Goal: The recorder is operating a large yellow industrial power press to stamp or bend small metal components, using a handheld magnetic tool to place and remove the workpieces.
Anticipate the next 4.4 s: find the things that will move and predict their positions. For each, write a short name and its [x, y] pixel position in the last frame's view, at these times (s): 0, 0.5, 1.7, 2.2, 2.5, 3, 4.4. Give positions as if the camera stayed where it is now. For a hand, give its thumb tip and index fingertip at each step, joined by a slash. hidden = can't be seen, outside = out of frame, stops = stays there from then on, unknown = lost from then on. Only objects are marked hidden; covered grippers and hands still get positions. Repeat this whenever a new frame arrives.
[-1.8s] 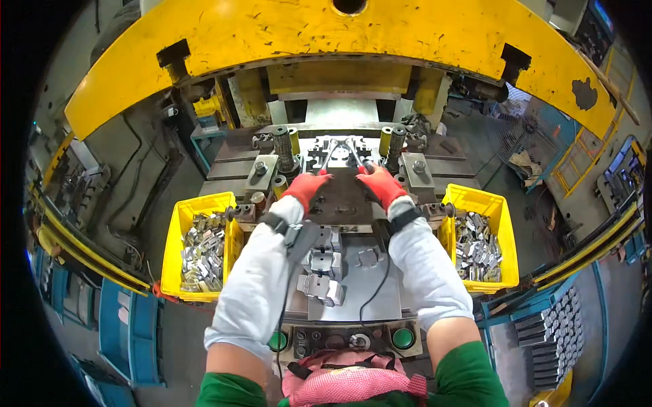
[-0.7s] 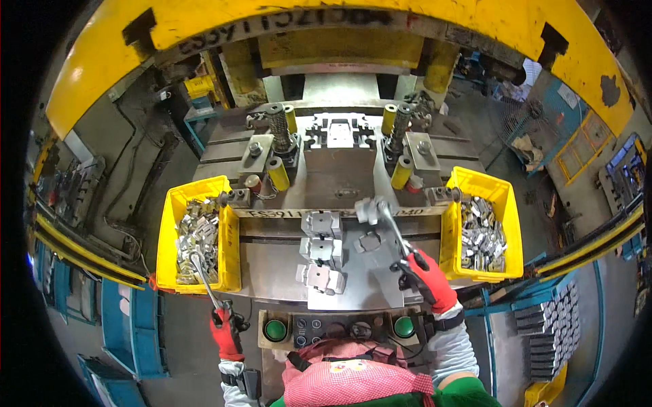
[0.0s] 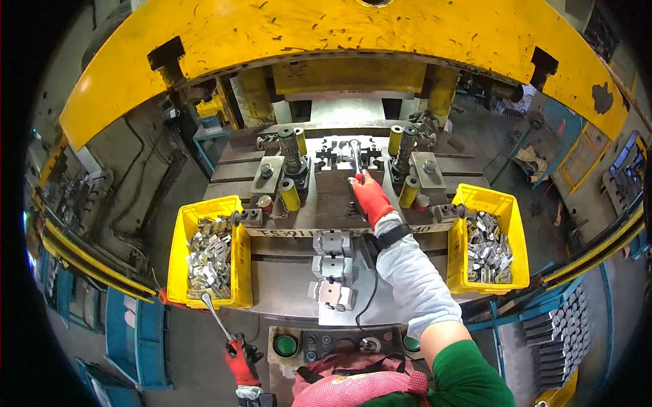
metal magnetic pickup tool: [220, 322] [224, 337] [259, 330] [260, 335] [206, 297] [325, 159] [222, 301]
metal magnetic pickup tool: [358, 163] [477, 230] [438, 326] [436, 326] [523, 273] [367, 158] [363, 163]
flat metal blank: [378, 260] [378, 260] [378, 260] [378, 260] [378, 260] [378, 260] [351, 146]
left hand: [239, 340]/[237, 339] [242, 349]/[242, 350] [283, 343]/[262, 340] [268, 346]/[264, 350] [229, 323]/[216, 317] [331, 177]/[330, 180] [234, 324]/[242, 321]
right hand: [354, 179]/[359, 178] [452, 259]/[464, 249] [417, 339]/[437, 333] [434, 334]/[441, 332] [497, 289]/[506, 285] [377, 186]/[385, 170] [360, 183]/[371, 174]

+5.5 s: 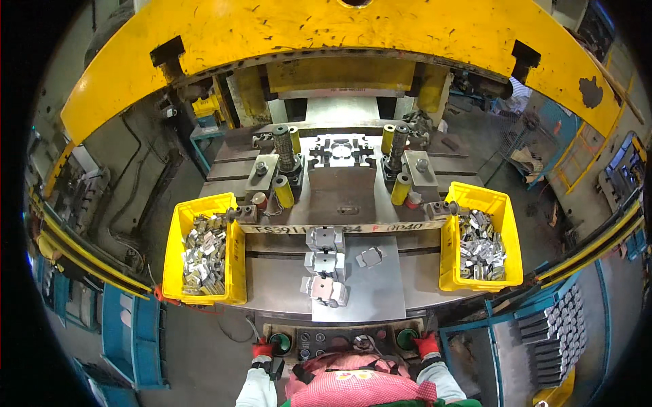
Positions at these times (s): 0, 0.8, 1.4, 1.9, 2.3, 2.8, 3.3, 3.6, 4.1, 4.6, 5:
metal magnetic pickup tool: [255, 331] [251, 331] [205, 347] [319, 153] [236, 211] [210, 277] [212, 291] [202, 319] [211, 336] [249, 338] [251, 329]
metal magnetic pickup tool: [431, 325] [429, 325] [494, 312] [354, 155] [468, 208] [386, 270] [367, 163] [346, 160] [405, 180] [425, 320] [430, 324]
flat metal blank: [371, 256] [371, 256] [371, 256] [371, 256] [371, 256] [367, 256] [348, 140] [334, 147] stops
small stamped metal bracket: hidden hidden hidden [329, 138] [235, 163] hidden hidden hidden hidden hidden hidden
small stamped metal bracket: hidden hidden hidden [343, 138] [470, 173] hidden hidden hidden hidden hidden hidden
left hand: [279, 343]/[263, 338] [273, 343]/[257, 341] [223, 352]/[227, 352] [315, 174]/[314, 180] [247, 244]/[240, 232] [221, 303]/[224, 301] [224, 319]/[227, 315] [218, 338]/[222, 337] [233, 350]/[233, 351] [272, 354]/[257, 344] [276, 344]/[254, 343]
right hand: [411, 339]/[434, 330] [410, 339]/[430, 332] [469, 318]/[477, 318] [359, 178]/[363, 169] [452, 245]/[467, 229] [397, 292]/[399, 275] [363, 192]/[370, 179] [341, 178]/[349, 173] [402, 218]/[409, 206] [421, 335]/[430, 329] [410, 339]/[431, 332]

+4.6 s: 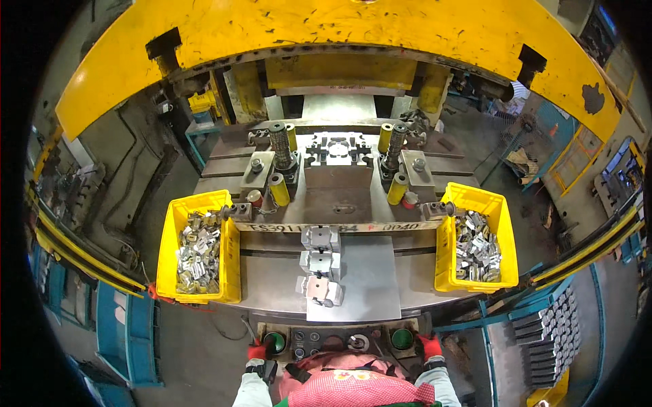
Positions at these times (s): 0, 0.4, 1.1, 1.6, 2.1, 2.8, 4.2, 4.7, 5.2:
metal magnetic pickup tool: [251, 331] [253, 322] [251, 325] [193, 311] [331, 156] [203, 291] [361, 266] [289, 285] [222, 301]
metal magnetic pickup tool: [427, 323] [431, 327] [429, 327] [510, 298] [361, 155] [463, 273] [405, 248] [391, 275] [366, 159]
stack of flat metal blanks: [320, 290] [320, 290] [320, 290] [320, 290] [320, 290] [320, 290] [373, 251] stops
flat metal blank: hidden hidden hidden hidden hidden hidden hidden [372, 250] [353, 143]
left hand: [273, 348]/[258, 336] [278, 338]/[256, 335] [276, 337]/[256, 337] [214, 328]/[213, 324] [332, 171]/[323, 176] [216, 312]/[205, 308] [367, 296]/[363, 285] [302, 323]/[306, 317] [247, 326]/[243, 318]
right hand: [421, 337]/[431, 332] [411, 341]/[431, 335] [410, 340]/[428, 335] [487, 306]/[494, 305] [364, 176]/[370, 165] [451, 307]/[465, 292] [388, 275]/[395, 267] [396, 307]/[402, 284] [366, 182]/[374, 172]

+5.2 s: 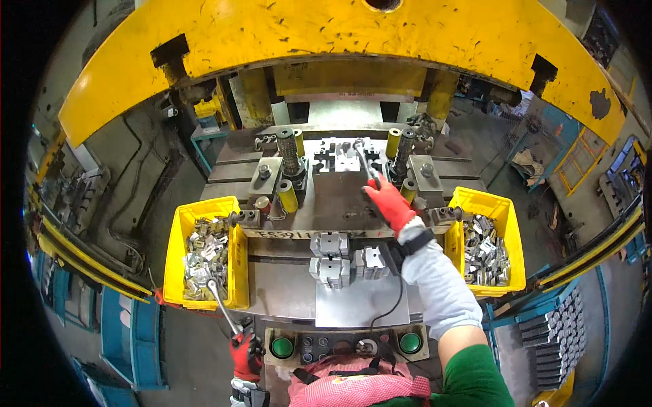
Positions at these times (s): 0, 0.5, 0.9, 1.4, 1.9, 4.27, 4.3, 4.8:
metal magnetic pickup tool: [225, 311] [210, 340] [263, 338] [260, 332] [259, 332] [216, 292] [217, 292] [223, 313]
metal magnetic pickup tool: [366, 165] [403, 171] [477, 333] [431, 327] [430, 327] [382, 204] [376, 194] [372, 164]
flat metal blank: [373, 257] [373, 257] [373, 257] [373, 257] [373, 257] [362, 185] [358, 173] [347, 156]
left hand: [251, 336]/[247, 328] [235, 352]/[233, 352] [277, 350]/[270, 351] [272, 348]/[260, 344] [273, 348]/[260, 343] [232, 318]/[236, 319] [233, 317]/[238, 317] [241, 334]/[239, 333]
right hand: [366, 189]/[373, 178] [400, 203]/[404, 193] [460, 334]/[473, 333] [413, 342]/[432, 335] [413, 342]/[432, 336] [390, 235]/[393, 215] [385, 222]/[387, 205] [376, 182]/[377, 181]

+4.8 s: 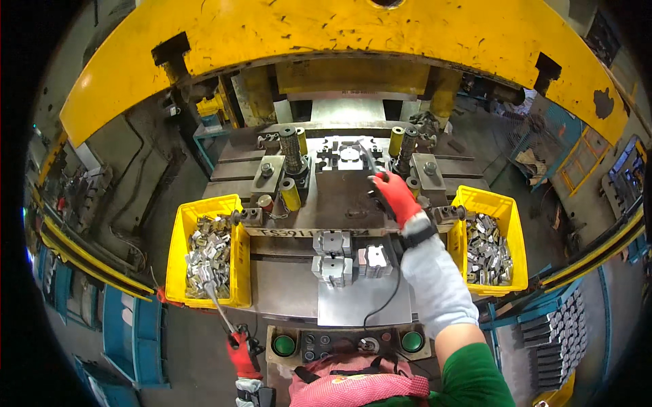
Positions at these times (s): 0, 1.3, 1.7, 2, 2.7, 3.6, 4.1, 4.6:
metal magnetic pickup tool: [222, 313] [255, 334] [257, 331] [253, 342] [319, 163] [211, 290] [220, 317] [221, 320]
metal magnetic pickup tool: [371, 163] [434, 328] [435, 328] [436, 327] [349, 160] [398, 260] [357, 166] [355, 161]
flat metal blank: [375, 256] [375, 256] [375, 256] [375, 256] [375, 256] [378, 232] [345, 151] [345, 153]
left hand: [241, 334]/[239, 333] [279, 346]/[261, 346] [277, 345]/[263, 343] [265, 350]/[257, 352] [326, 179]/[324, 181] [226, 314]/[231, 314] [234, 336]/[238, 333] [233, 339]/[239, 338]
right hand: [376, 181]/[377, 180] [414, 342]/[436, 336] [414, 342]/[435, 335] [433, 339]/[445, 336] [360, 179]/[370, 165] [402, 293]/[406, 270] [357, 187]/[363, 180] [359, 182]/[368, 165]

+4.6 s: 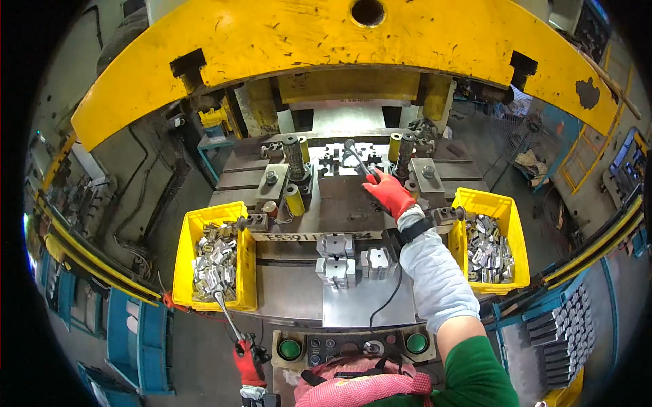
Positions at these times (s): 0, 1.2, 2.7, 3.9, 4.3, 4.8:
metal magnetic pickup tool: [230, 321] [226, 333] [263, 338] [334, 167] [221, 262] [228, 291]
metal magnetic pickup tool: [362, 165] [379, 167] [441, 328] [364, 166] [497, 257] [404, 260]
flat metal blank: [378, 258] [378, 258] [378, 258] [378, 258] [378, 258] [385, 233]
left hand: [241, 339]/[247, 339] [244, 350]/[245, 351] [287, 347]/[269, 348] [338, 181]/[338, 186] [239, 292]/[237, 291] [243, 316]/[245, 316]
right hand: [366, 185]/[374, 169] [379, 189]/[384, 183] [423, 344]/[438, 339] [368, 184]/[373, 175] [483, 284]/[498, 272] [404, 288]/[408, 270]

